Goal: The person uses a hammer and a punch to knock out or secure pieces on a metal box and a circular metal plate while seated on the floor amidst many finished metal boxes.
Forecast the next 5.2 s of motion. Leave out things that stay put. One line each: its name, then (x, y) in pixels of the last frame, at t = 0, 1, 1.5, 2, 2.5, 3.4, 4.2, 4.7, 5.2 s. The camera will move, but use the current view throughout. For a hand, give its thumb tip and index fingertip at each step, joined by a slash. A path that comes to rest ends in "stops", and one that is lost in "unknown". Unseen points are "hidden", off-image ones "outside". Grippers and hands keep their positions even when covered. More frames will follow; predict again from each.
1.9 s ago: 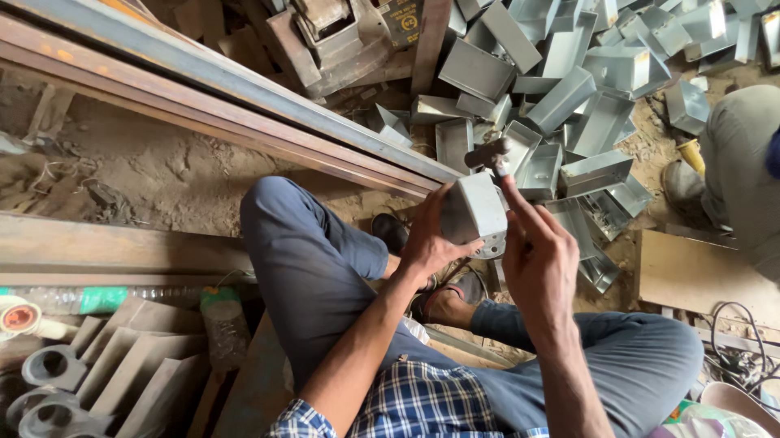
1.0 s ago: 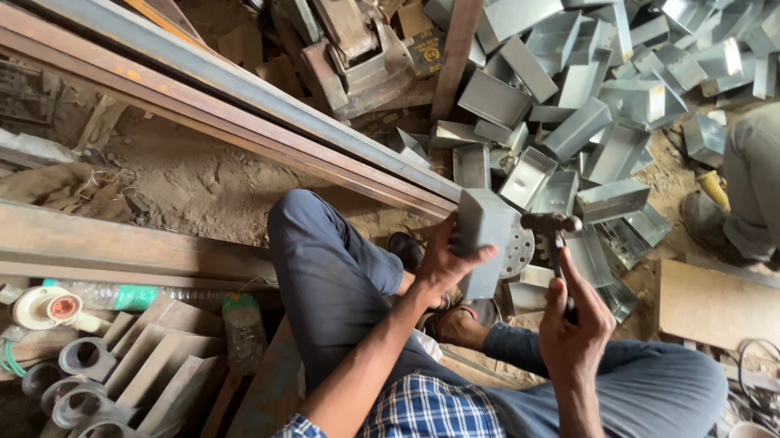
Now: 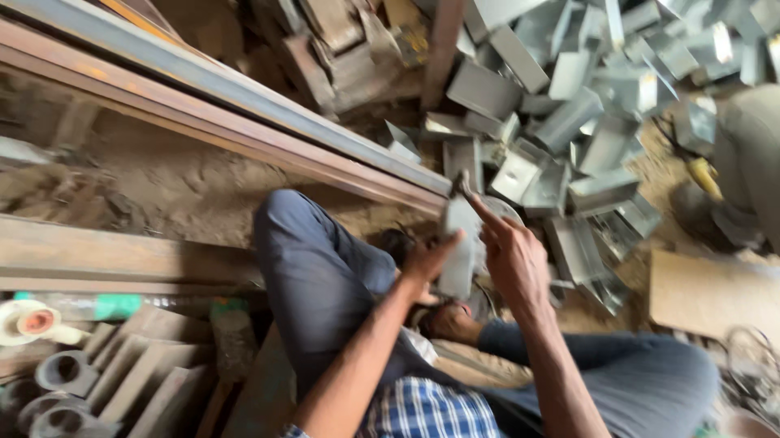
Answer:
gray rectangular sheet-metal box: (459, 247) (461, 253) (457, 254) (457, 251) (460, 251) (462, 250) (464, 251) (457, 217) (458, 219)
ball-peen hammer with metal handle: (470, 201) (494, 217) (501, 224) (494, 236) (509, 231) (520, 216) (519, 229) (522, 244) (505, 254)
left hand: (459, 235)/(452, 236) (463, 242)/(453, 240) (462, 239)/(456, 241) (464, 236)/(452, 236) (463, 238)/(447, 237) (464, 239)/(442, 240) (468, 238)/(445, 236) (474, 251)/(432, 203) (470, 247)/(430, 197)
right hand: (487, 232)/(475, 193) (504, 243)/(498, 212) (508, 249)/(505, 219) (505, 263)/(502, 235) (516, 258)/(515, 228) (527, 251)/(530, 217) (523, 257)/(527, 226) (520, 259)/(528, 232) (509, 267)/(508, 242)

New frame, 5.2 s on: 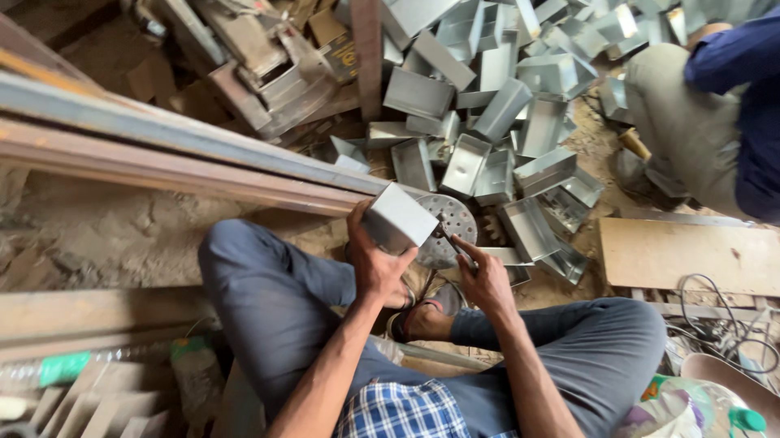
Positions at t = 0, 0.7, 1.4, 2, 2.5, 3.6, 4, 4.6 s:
gray rectangular sheet-metal box: (399, 220) (410, 222) (400, 234) (402, 219) (406, 219) (416, 262) (418, 261) (417, 254)
ball-peen hammer with metal handle: (453, 246) (458, 256) (451, 260) (464, 241) (484, 225) (468, 249) (468, 249) (456, 218)
left hand: (416, 245)/(367, 203) (419, 246)/(371, 205) (404, 233)/(380, 214) (420, 248)/(374, 204) (425, 249)/(379, 200) (419, 252)/(410, 238) (419, 250)/(412, 245) (413, 239)/(410, 244)
right hand: (459, 258)/(455, 234) (455, 272)/(457, 234) (444, 275)/(451, 236) (469, 259)/(465, 221) (483, 251)/(489, 205) (475, 268)/(472, 234) (474, 270)/(470, 237) (464, 243)/(457, 207)

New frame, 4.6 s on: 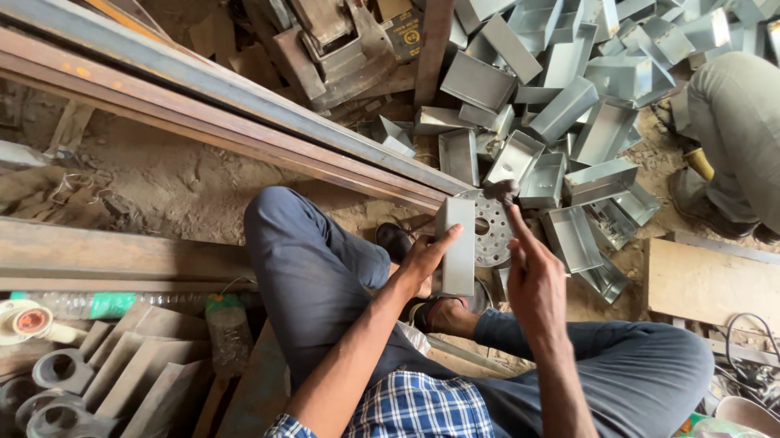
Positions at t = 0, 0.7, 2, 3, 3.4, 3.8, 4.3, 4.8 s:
gray rectangular sheet-metal box: (457, 247) (455, 251) (436, 224) (443, 238) (446, 239) (454, 238) (449, 214) (457, 211)
ball-peen hammer with metal handle: (511, 215) (473, 212) (517, 248) (506, 250) (499, 251) (495, 251) (499, 246) (488, 268)
left hand: (457, 231)/(450, 235) (455, 232)/(455, 240) (415, 211)/(428, 222) (414, 210)/(442, 233) (420, 207)/(446, 242) (446, 221)/(456, 228) (432, 200)/(423, 187) (436, 201)/(432, 188)
right hand: (515, 242)/(514, 205) (482, 241)/(476, 202) (495, 262)/(504, 243) (480, 271)/(492, 240) (479, 274)/(486, 243) (485, 275)/(486, 248) (502, 264)/(504, 255) (494, 284)/(503, 284)

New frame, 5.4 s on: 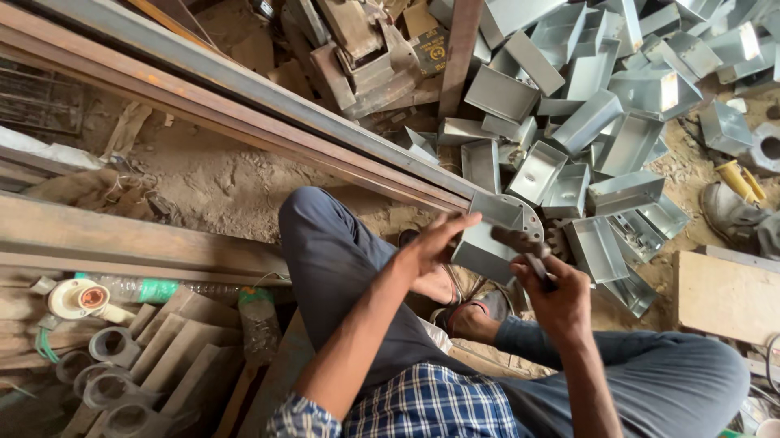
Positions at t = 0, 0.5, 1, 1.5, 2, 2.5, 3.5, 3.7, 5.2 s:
gray rectangular sheet-metal box: (490, 240) (484, 228) (485, 229) (485, 223) (489, 229) (490, 228) (464, 239) (462, 239) (472, 251)
ball-peen hammer with metal handle: (537, 266) (572, 242) (565, 221) (526, 189) (517, 202) (552, 205) (543, 247) (539, 247) (504, 216)
left hand: (472, 221)/(460, 222) (509, 269)/(450, 199) (500, 263)/(464, 199) (496, 259)/(465, 194) (498, 267)/(473, 201) (498, 266)/(474, 201) (470, 219)/(458, 212) (466, 227)/(445, 223) (479, 234)/(477, 233)
right hand: (517, 268)/(518, 257) (524, 248)/(549, 255) (565, 232)/(551, 243) (527, 217)/(522, 226) (518, 223)/(524, 242) (550, 224)/(540, 242) (539, 262)/(551, 232) (537, 265)/(544, 228) (518, 242)/(507, 208)

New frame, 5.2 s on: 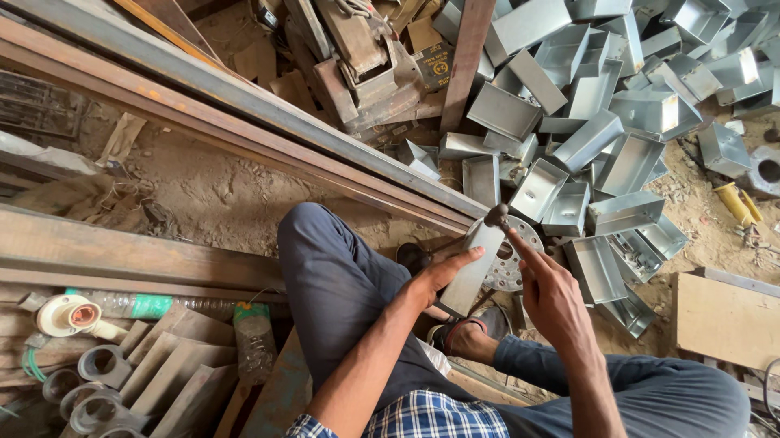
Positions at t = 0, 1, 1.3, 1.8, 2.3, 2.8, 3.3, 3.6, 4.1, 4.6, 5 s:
ball-peen hammer with metal handle: (509, 236) (512, 242) (509, 243) (509, 243) (511, 244) (515, 238) (510, 239) (591, 220) (597, 231) (547, 259) (516, 277)
right hand: (522, 264)/(513, 228) (517, 273)/(512, 235) (514, 272)/(511, 235) (514, 273)/(511, 236) (513, 271)/(510, 236) (521, 257)/(517, 225) (509, 260)/(508, 225) (573, 253)/(594, 220) (577, 248)/(597, 215) (542, 269)/(569, 236) (515, 288)/(538, 254)

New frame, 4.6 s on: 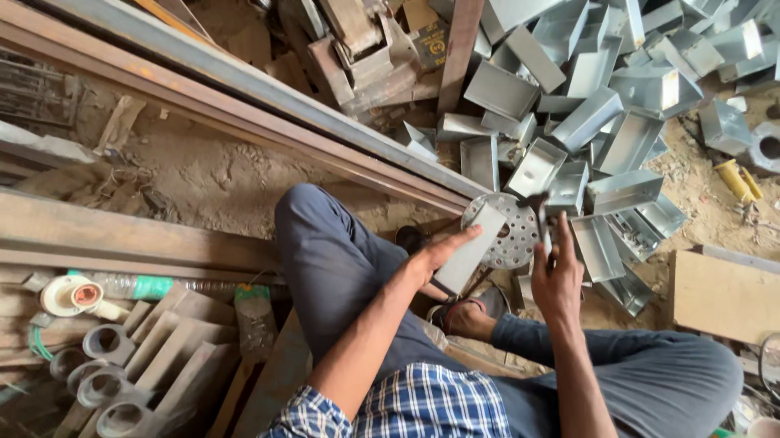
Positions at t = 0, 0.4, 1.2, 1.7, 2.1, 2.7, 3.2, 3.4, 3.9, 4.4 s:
ball-peen hammer with metal handle: (544, 231) (514, 253) (515, 254) (516, 255) (515, 276) stops
right hand: (540, 245)/(566, 211) (514, 265)/(536, 231) (510, 263)/(536, 231) (512, 263)/(538, 231) (522, 255)/(553, 229) (481, 268)/(488, 246) (434, 325)/(426, 308) (435, 328)/(426, 312) stops

